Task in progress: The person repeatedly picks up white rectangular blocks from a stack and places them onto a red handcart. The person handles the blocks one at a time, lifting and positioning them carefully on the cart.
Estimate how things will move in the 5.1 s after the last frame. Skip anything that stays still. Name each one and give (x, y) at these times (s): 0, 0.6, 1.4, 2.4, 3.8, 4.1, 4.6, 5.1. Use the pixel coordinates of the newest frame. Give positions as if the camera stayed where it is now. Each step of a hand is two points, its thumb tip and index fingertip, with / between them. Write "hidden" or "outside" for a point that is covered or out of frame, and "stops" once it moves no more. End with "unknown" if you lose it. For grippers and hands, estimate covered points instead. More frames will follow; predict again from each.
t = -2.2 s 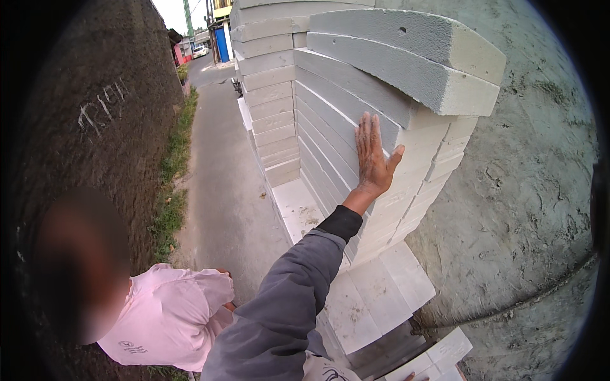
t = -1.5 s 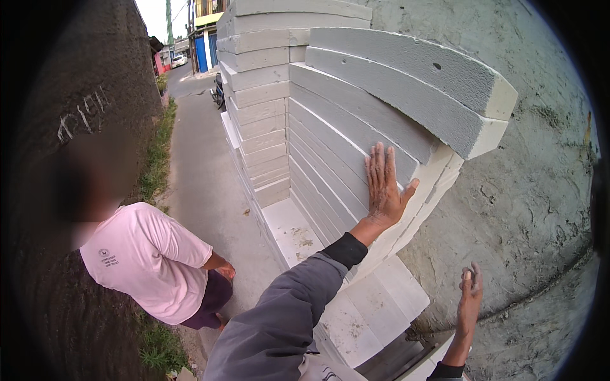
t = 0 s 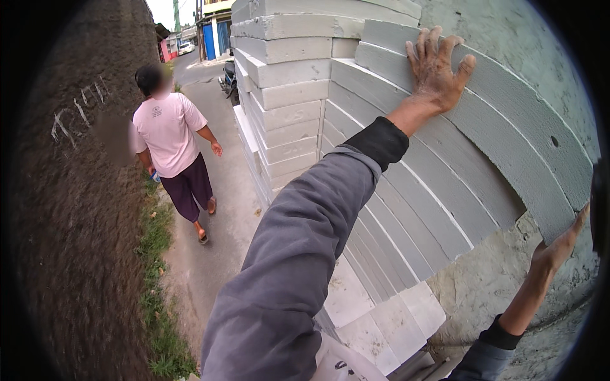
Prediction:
white rectangular block: (500, 100) (499, 97) (523, 126) (528, 121) (529, 117) (523, 104) (564, 159) outside
white rectangular block: (486, 133) (479, 133) (483, 163) (493, 172) (488, 160) (475, 159) (488, 277) outside
left hand: (472, 62)/(447, 35) (369, 24)/(363, 40) (352, 19)/(358, 31) (351, 30)/(365, 38) (328, 36)/(346, 36) (311, 35)/(329, 36) (310, 66)/(334, 65) (395, 223)/(416, 205)
right hand: (582, 215)/(586, 205) (577, 248)/(575, 235) (582, 263)/(580, 246) unknown

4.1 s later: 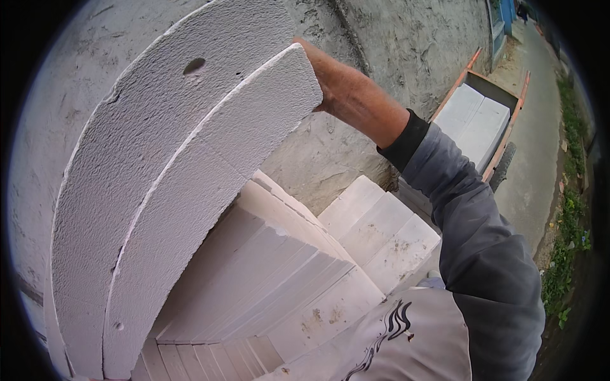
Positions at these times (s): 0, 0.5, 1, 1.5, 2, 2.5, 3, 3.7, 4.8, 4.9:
white rectangular block: (133, 133) (240, 47) (493, 126) (519, 162) (519, 141) (496, 114) (481, 104) stops
white rectangular block: (191, 195) (363, 147) (522, 196) hidden hidden hidden (496, 115) hidden hidden hidden
left hand: (105, 358)/(101, 338) outside/(128, 367) (238, 378)/(226, 324) (432, 238)/(426, 221) (474, 189)/(470, 185) (462, 151)/(461, 151) (457, 137)/(452, 139) (472, 148)/(462, 155) (472, 143)/(462, 147) (472, 142)/(462, 146)
right hand: (258, 41)/(244, 62) (429, 33)/(400, 43) (540, 114)/(526, 116) (552, 140)/(544, 143) (541, 118)/(535, 122) (514, 96)/(510, 98) (492, 86)/(487, 89) (495, 79)/(493, 77) (497, 82)/(500, 84) (500, 81)/(499, 89)

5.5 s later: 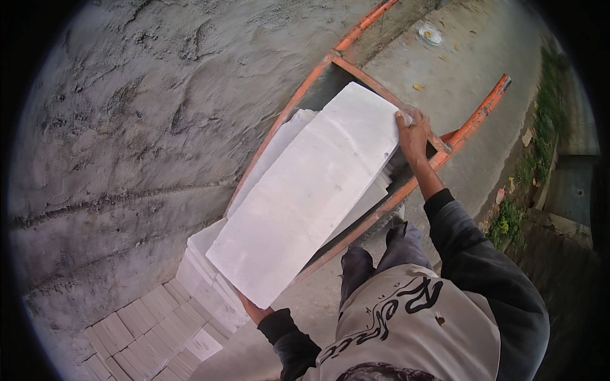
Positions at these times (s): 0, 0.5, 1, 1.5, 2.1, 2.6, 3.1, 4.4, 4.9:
white rectangular block: (305, 192) (304, 194) (302, 191) (315, 179) (334, 161) (356, 138) (354, 132) (392, 120) (378, 126)
white rectangular block: hidden hidden hidden (252, 256) (281, 220) (320, 177) (317, 173) (347, 158) (330, 171)
left hand: (238, 289)/(236, 276) (229, 288)/(229, 272) (211, 264)/(218, 251) (235, 257)/(233, 245) (274, 208)/(250, 206) (324, 165)/(284, 172) (324, 160)/(269, 161) (342, 145)/(283, 140) (285, 143)/(267, 138)
right hand: (398, 113)/(407, 109) (343, 120)/(356, 99) (352, 113)/(350, 101) (308, 181)/(317, 140) (344, 138)/(341, 113) (372, 125)/(364, 111) (376, 122)/(369, 114) (348, 95)/(344, 65) (325, 112)/(322, 82)

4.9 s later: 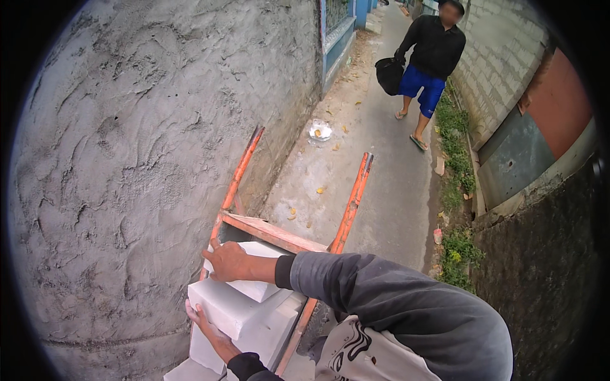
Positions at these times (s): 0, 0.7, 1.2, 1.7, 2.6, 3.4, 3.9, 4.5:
white rectangular block: (257, 271) (232, 281) (235, 282) (249, 293) (213, 254) (189, 268) (180, 273) (179, 289)
white rectangular block: (238, 314) (231, 299) (225, 302) (248, 316) (208, 283) (197, 284) stops
left hand: (196, 305)/(189, 300) (204, 287)/(200, 285) (198, 307)/(207, 289) (208, 316)/(217, 290) (169, 274)/(182, 258) (223, 288)/(180, 279) (222, 276)/(186, 280) (237, 286)/(196, 285)
right hand: (215, 277)/(208, 253) (205, 266)/(207, 248) (205, 267)/(207, 256) (235, 285)/(228, 275) (181, 235)/(190, 234) (178, 244)/(184, 242) (184, 253)/(189, 237) (208, 228)/(206, 231)

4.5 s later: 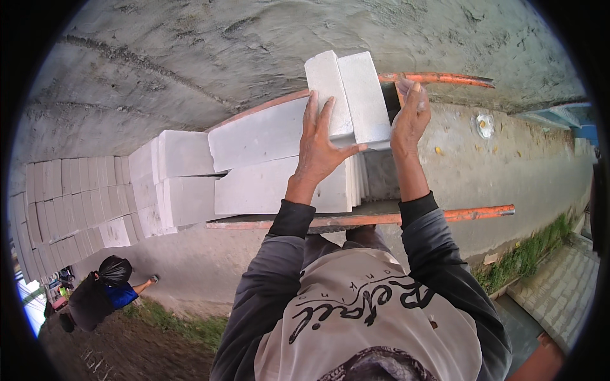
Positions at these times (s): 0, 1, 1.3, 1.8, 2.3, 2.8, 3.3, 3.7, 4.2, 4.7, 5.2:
white rectangular block: (365, 100) (337, 116) (354, 124) (370, 158) (279, 154) stops
white rectangular block: (330, 98) (337, 102) (339, 104) (338, 113) stops
left hand: (365, 149)/(332, 99) (376, 164)/(339, 112) (378, 163)/(339, 107) (361, 175)/(313, 142) (259, 264)/(258, 268) (248, 300)/(253, 303) (239, 296)/(244, 296) (198, 289)/(205, 289) (195, 280)/(202, 285) (155, 270)/(162, 272) (173, 275)/(180, 279)
right hand: (418, 86)/(403, 81) (383, 113)/(393, 106) (390, 107)/(398, 99) (390, 138)/(403, 117) (329, 217)/(328, 214) (228, 245)/(232, 241) (187, 259)/(190, 253) (130, 253)/(132, 245) (76, 228)/(81, 219) (32, 227)/(38, 199) (29, 223)/(36, 191)

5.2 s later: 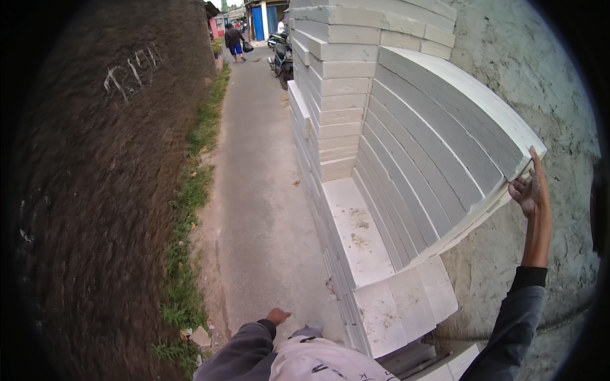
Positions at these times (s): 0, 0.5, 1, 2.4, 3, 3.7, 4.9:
white rectangular block: (467, 107) (469, 105) (472, 110) (477, 122) (509, 172) (490, 208) outside
left hand: (292, 316)/(282, 317) (307, 313)/(300, 317) (316, 286)/(306, 291) (322, 268)/(319, 271) (419, 53)/(418, 61) (431, 24)/(431, 32) (479, 376)/(466, 378)
right hand: (531, 147)/(528, 170) (531, 138)/(521, 161) (532, 151)/(533, 171) (543, 166)/(547, 190) (573, 295)/(566, 286) (529, 307)/(516, 305) unknown

